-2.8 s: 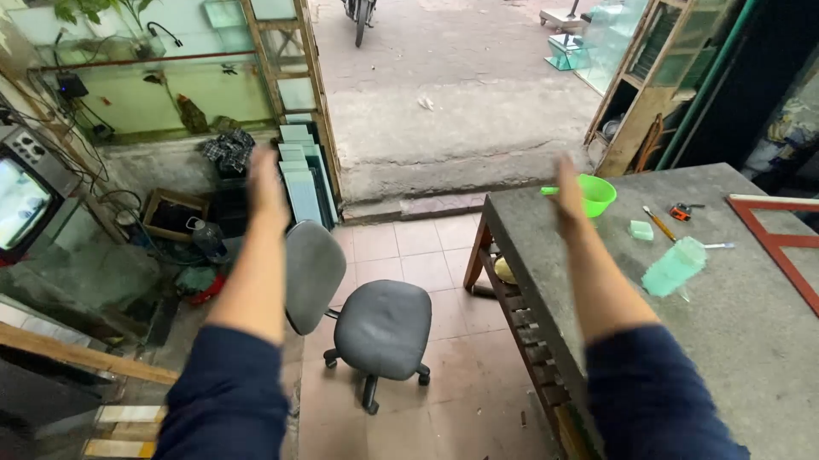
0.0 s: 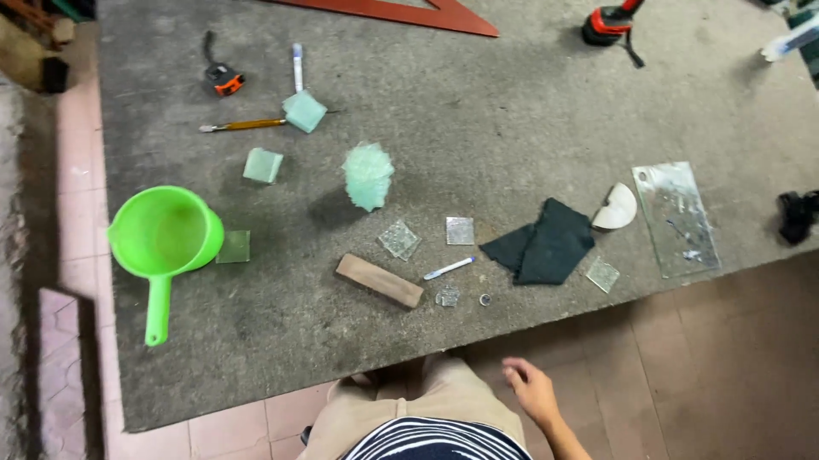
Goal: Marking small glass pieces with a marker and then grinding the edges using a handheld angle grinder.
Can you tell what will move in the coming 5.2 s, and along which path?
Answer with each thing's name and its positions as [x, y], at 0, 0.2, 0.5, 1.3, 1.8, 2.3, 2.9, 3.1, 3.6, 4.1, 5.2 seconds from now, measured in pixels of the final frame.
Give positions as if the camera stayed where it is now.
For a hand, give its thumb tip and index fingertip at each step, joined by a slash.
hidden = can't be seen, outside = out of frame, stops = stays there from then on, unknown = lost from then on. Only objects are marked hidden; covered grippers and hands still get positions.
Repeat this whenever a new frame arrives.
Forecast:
white and blue long nib marker: [449, 268] [449, 268] [431, 268] [448, 280] [443, 296] [447, 270] [439, 269] [439, 271] [433, 271] [438, 281] [440, 284]
brown sharpening stone: [379, 281] [379, 281] [366, 276] [323, 283] stops
textured glass square: [399, 239] [399, 239] [399, 239] [399, 239] [391, 242] [385, 327] [383, 329] [381, 320] [395, 326] [402, 337] [388, 329]
right hand: [508, 372]/[503, 365] [505, 318]/[499, 314] [443, 263]/[436, 256] [450, 290]/[467, 283] [432, 298]/[446, 294] [432, 296]/[452, 293] [432, 296]/[451, 291] [431, 300]/[450, 295] [432, 298]/[449, 294] [434, 309]/[450, 303] [432, 307]/[444, 300]

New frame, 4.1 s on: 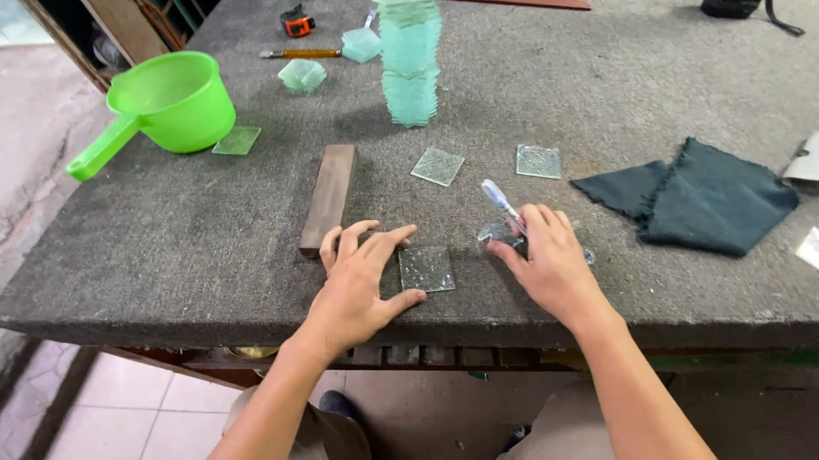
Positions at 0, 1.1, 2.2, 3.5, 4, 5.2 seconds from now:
white and blue long nib marker: [504, 206] [505, 215] [499, 224] [494, 227] [494, 234] [579, 254]
shirt-shaped glass template: [498, 235] [496, 236] [493, 238] [489, 247] [488, 249] [542, 258]
textured glass square: [426, 268] [404, 257] [403, 245] stops
patterned glass square: hidden hidden hidden outside [414, 12] [489, 255]
left hand: [421, 299]/[413, 231] [408, 252]/[404, 240] [457, 219]/[455, 176] [412, 23]/outside [418, 34]/[406, 7] [430, 274]/[437, 208]
right hand: [492, 252]/[523, 243] [490, 246]/[512, 238] [492, 248]/[511, 240] [489, 256]/[505, 238] [489, 260]/[506, 242] [547, 269]/[581, 267]

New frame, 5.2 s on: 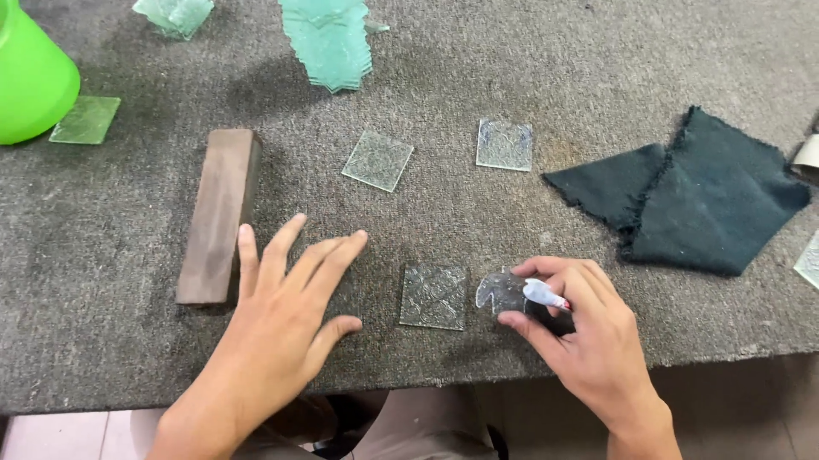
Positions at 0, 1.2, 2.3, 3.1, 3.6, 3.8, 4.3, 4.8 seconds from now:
white and blue long nib marker: [546, 295] [619, 329] [596, 311] [580, 212] [579, 220] [579, 223] [476, 155] [299, 90]
shirt-shaped glass template: [500, 293] [546, 327] [529, 318] [523, 220] [538, 223] [521, 222] hidden hidden
greenish patterned glass square: [377, 161] [377, 161] [377, 161] [377, 161] [377, 161] [377, 161] [377, 161] [302, 155]
greenish patterned glass square: hidden hidden hidden hidden hidden hidden [156, 91] [271, 387]
left hand: [359, 320]/[362, 237] [438, 328]/[450, 262] outside [170, 4]/outside outside outside [42, 97]/[28, 81] outside/[206, 440]
right hand: [505, 316]/[547, 317] [555, 352]/[597, 336] [534, 334]/[565, 324] [521, 231]/[539, 216] [536, 239]/[559, 205] [518, 229]/[542, 209] [445, 224]/[462, 157] [321, 179]/[340, 133]

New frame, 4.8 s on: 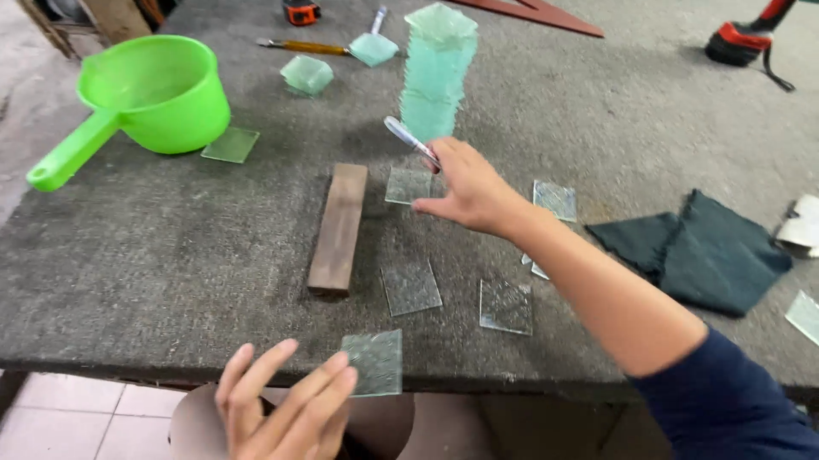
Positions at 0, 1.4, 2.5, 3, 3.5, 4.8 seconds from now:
white and blue long nib marker: [412, 142] [551, 234] [580, 316] [589, 339] [600, 365] [543, 340]
translucent marker cap: hidden hidden hidden hidden [355, 318] [381, 332]
shirt-shaped glass template: hidden [537, 269] [488, 328] stops
greenish patterned glass square: [408, 187] [422, 204] stops
greenish patterned glass square: [371, 363] [413, 189] stops
left hand: [339, 388]/[355, 376] [490, 353]/[480, 299] [496, 338]/[485, 303] [436, 404]/[447, 429] [373, 308]/[361, 317] [505, 357]/[493, 329]
right hand: [412, 208]/[436, 175] [546, 289]/[555, 259] [584, 322]/[582, 312] [542, 399]/[556, 436] [563, 344]/[553, 348] [504, 341]/[519, 327]

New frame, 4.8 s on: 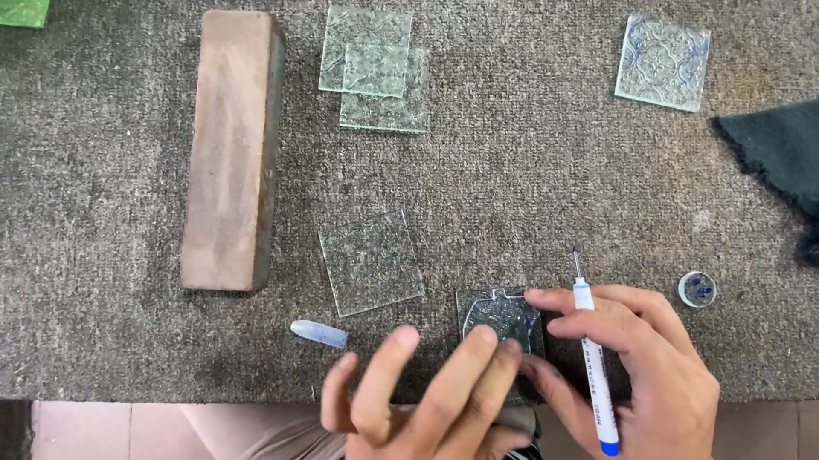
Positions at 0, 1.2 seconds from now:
left hand: [520, 437]/[506, 337] [529, 409]/[515, 343]

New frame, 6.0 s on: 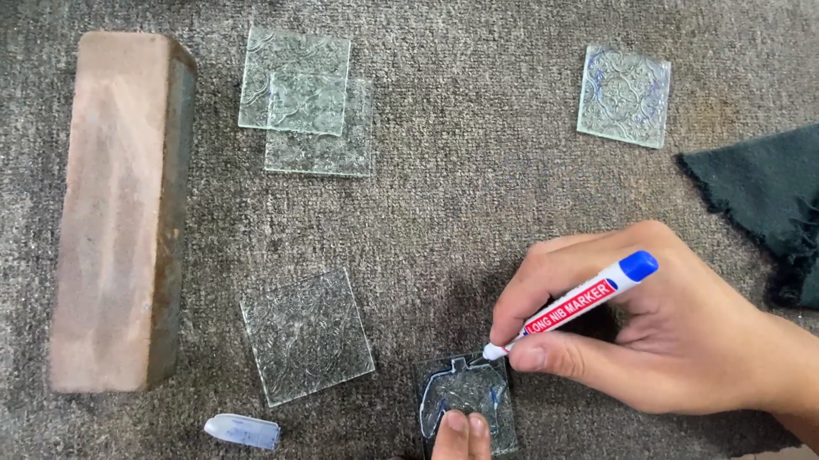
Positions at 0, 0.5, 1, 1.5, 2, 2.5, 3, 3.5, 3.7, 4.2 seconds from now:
white and blue long nib marker: [572, 304] [621, 324] [697, 435] outside outside outside outside outside stops
shirt-shaped glass template: hidden hidden [458, 383] [471, 399] [474, 401] [475, 404] [463, 411] [470, 405] stops
right hand: [504, 358]/[500, 351] [551, 364]/[544, 360] [630, 451]/[586, 412] outside/[571, 448] outside outside outside outside/[610, 448] outside/[604, 448] outside/[603, 452]

